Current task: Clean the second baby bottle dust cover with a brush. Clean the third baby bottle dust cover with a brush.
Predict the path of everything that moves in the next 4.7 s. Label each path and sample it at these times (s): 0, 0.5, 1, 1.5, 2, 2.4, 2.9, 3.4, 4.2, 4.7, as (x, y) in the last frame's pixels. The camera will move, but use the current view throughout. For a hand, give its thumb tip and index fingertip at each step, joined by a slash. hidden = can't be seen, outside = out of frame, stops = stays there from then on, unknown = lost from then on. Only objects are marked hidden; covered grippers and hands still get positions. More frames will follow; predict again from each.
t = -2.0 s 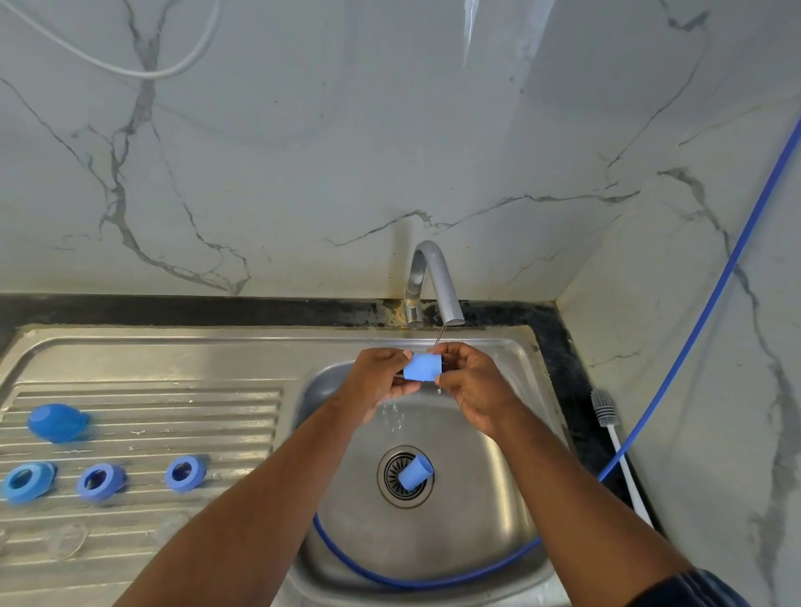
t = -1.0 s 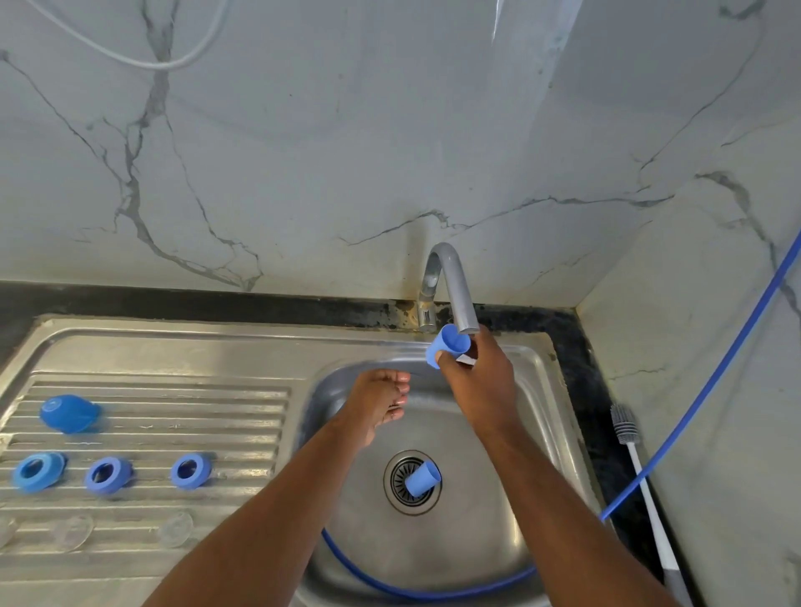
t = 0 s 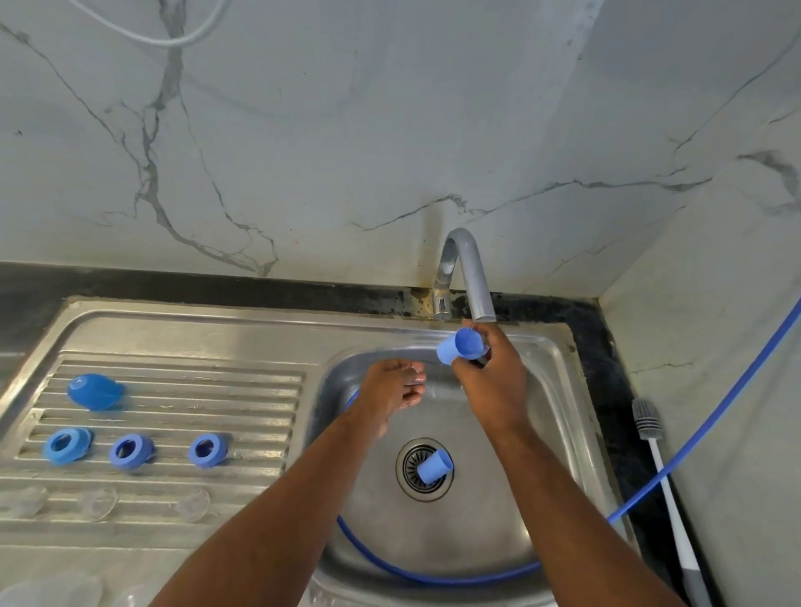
light blue bottle dust cover: (462, 347) (458, 348) (462, 351) (458, 358) (456, 379) (438, 408) (400, 399) (219, 384) (156, 387) (156, 387)
left hand: (416, 372)/(422, 371) (419, 375)/(427, 376) (439, 373)/(448, 371) (435, 368)/(446, 369) (446, 381)/(450, 377) (444, 415)/(432, 394) (405, 412)/(386, 389) (153, 376)/(172, 367) (193, 348)/(179, 366) (362, 428)/(362, 432)
right hand: (458, 365)/(458, 337) (456, 365)/(454, 337) (454, 363)/(457, 338) (456, 364)/(455, 348) (462, 394)/(464, 367) (464, 427)/(444, 414) (391, 424)/(389, 404) (210, 401)/(209, 385) (235, 380)/(239, 370) (447, 477)/(432, 460)

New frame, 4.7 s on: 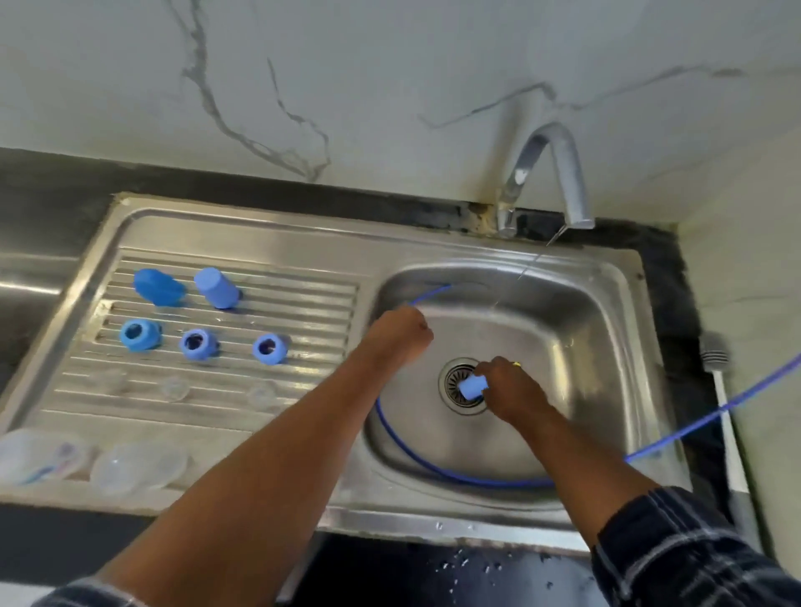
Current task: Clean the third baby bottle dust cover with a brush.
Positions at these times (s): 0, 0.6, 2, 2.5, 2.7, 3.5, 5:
light blue bottle dust cover: (473, 387) (488, 322) (524, 294) (515, 276) (523, 287) (522, 274) (515, 291)
left hand: (419, 339)/(417, 344) (442, 343)/(441, 351) (518, 291)/(521, 277) (501, 286)/(497, 274) (497, 307)/(506, 287) (463, 289)/(467, 289) (506, 312)/(510, 306)
right hand: (493, 393)/(478, 378) (487, 336)/(496, 323) (536, 279)/(515, 290) (526, 263)/(511, 268) (517, 281)/(516, 272) (509, 289)/(521, 260) (518, 280)/(518, 272)

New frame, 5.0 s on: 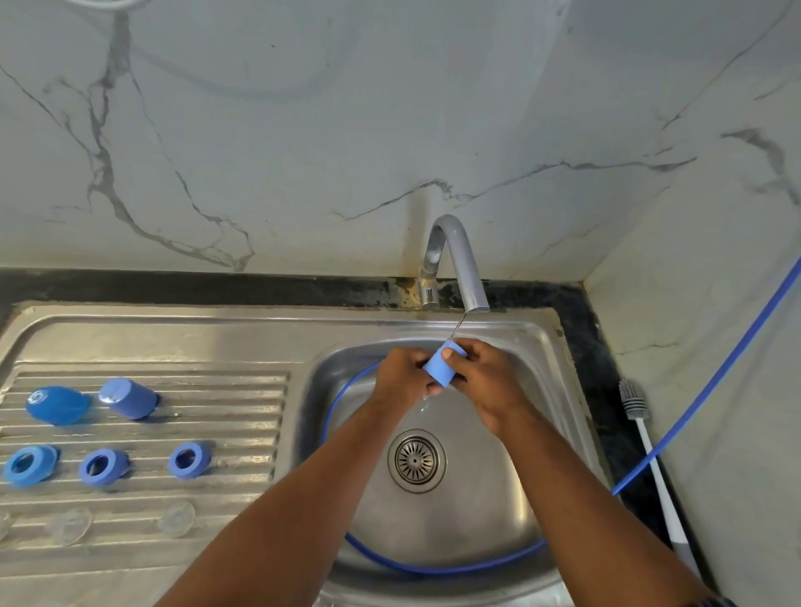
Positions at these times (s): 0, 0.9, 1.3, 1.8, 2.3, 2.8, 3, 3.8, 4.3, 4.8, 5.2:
light blue bottle dust cover: (444, 363) (461, 423) (567, 474) (556, 475) (550, 469) (456, 420) (411, 408) (386, 389) (411, 387) (381, 407) (383, 407)
white and grey bottle brush: (660, 482) (660, 482) (651, 443) (651, 500) (696, 588) (512, 482) (478, 482) (471, 473) (484, 462) (454, 485) (450, 475)
left hand: (437, 386)/(441, 379) (462, 422)/(456, 403) (586, 477)/(566, 454) (565, 473)/(551, 454) (551, 459)/(547, 456) (454, 408)/(452, 405) (416, 393)/(411, 394) (383, 376)/(390, 379) (400, 373)/(417, 374) (380, 385)/(399, 375) (367, 385)/(386, 372)
right hand: (444, 353)/(444, 345) (470, 419)/(472, 383) (678, 497)/(665, 490) (684, 548)/(689, 553) outside (532, 565)/(543, 514) (491, 581)/(495, 520) (478, 561)/(474, 505) (489, 553)/(495, 495) (490, 589)/(479, 517) (479, 579)/(477, 513)

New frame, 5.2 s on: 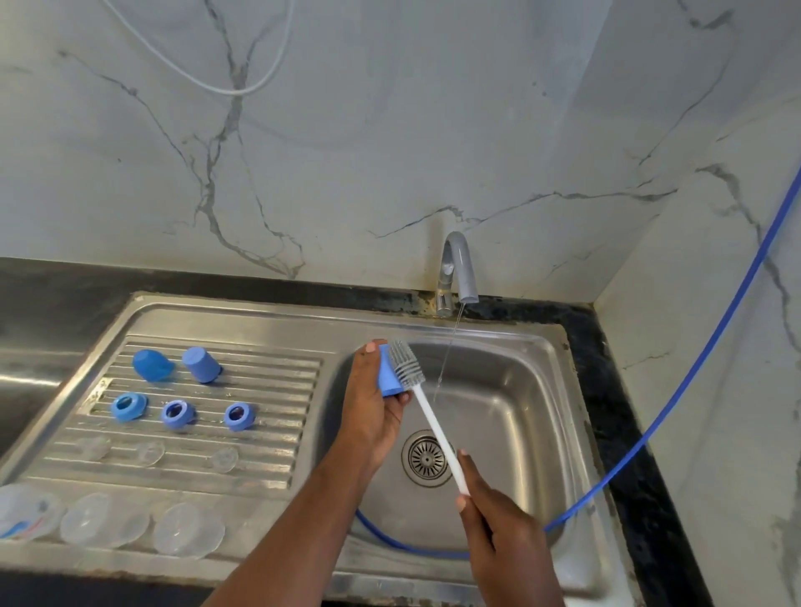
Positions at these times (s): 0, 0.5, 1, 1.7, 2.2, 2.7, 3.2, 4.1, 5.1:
light blue bottle dust cover: (389, 372) (400, 364) (396, 374) (405, 377) (397, 369) (409, 377) (401, 365) (405, 371) (400, 366)
white and grey bottle brush: (444, 443) (452, 427) (451, 445) (455, 441) (450, 445) (455, 430) (448, 444) (453, 427) (446, 430)
left hand: (377, 350)/(395, 347) (382, 344)/(404, 334) (383, 349)/(407, 350) (383, 352)/(411, 355) (389, 341)/(410, 347) (389, 347)/(417, 355) (395, 338)/(411, 350) (386, 349)/(415, 355) (386, 343)/(409, 350)
right hand: (453, 510)/(451, 448) (461, 491)/(459, 438) (458, 512)/(453, 457) (461, 503)/(458, 450) (455, 516)/(448, 463) (460, 493)/(458, 443) (452, 515)/(446, 462) (459, 495)/(456, 444) (451, 496)/(447, 443)

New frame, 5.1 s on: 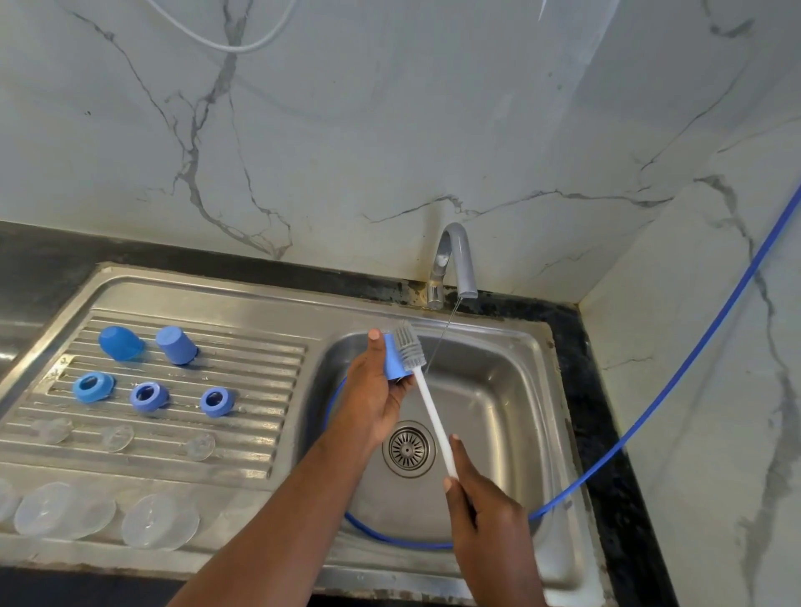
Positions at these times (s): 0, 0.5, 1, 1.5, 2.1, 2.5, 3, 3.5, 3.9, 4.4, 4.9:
light blue bottle dust cover: (393, 358) (392, 362) (400, 353) (364, 343) (382, 355) (387, 361) (393, 367) (395, 378) (389, 372) (383, 363) (398, 349)
white and grey bottle brush: (438, 426) (444, 434) (448, 425) (447, 440) (427, 452) (439, 452) (449, 455) (455, 464) (446, 461) (440, 465) (437, 455)
left hand: (380, 334)/(402, 342) (383, 332)/(404, 344) (381, 330)/(405, 339) (351, 325)/(371, 333) (377, 317)/(391, 335) (379, 332)/(399, 348) (378, 342)/(392, 358) (380, 354)/(394, 370) (385, 335)/(397, 360) (375, 331)/(398, 354) (374, 318)/(407, 338)
right hand: (440, 492)/(440, 439) (447, 496)/(446, 446) (446, 487)/(448, 436) (454, 510)/(448, 453) (440, 474)/(420, 450) (447, 471)/(440, 425) (459, 465)/(455, 425) (460, 477)/(450, 440) (450, 467)/(433, 440) (443, 462)/(422, 448) (444, 456)/(429, 432)

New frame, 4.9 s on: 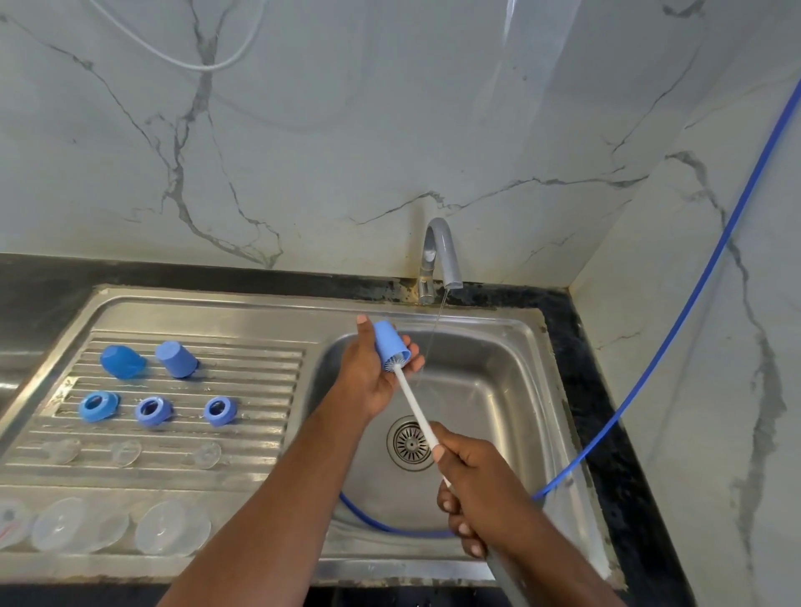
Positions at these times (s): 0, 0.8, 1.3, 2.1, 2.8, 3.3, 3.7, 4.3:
light blue bottle dust cover: (390, 344) (396, 333) (398, 349) (452, 416) (540, 474) (513, 442) (449, 366) (434, 336)
white and grey bottle brush: (432, 441) (449, 434) (438, 451) (550, 483) (624, 488) (618, 455) stops
left hand: (365, 316)/(399, 333) (373, 306)/(405, 325) (403, 325)/(410, 336) (448, 394)/(465, 406) (552, 450)/(556, 468) (525, 426)/(518, 429) (446, 345)/(456, 356) (441, 344)/(439, 330)
right hand: (440, 441)/(422, 419) (454, 432)/(438, 401) (449, 457)/(435, 425) (566, 513)/(572, 523) (636, 515)/(643, 517) (631, 480)/(632, 475) (457, 354)/(454, 349) (443, 325)/(434, 326)

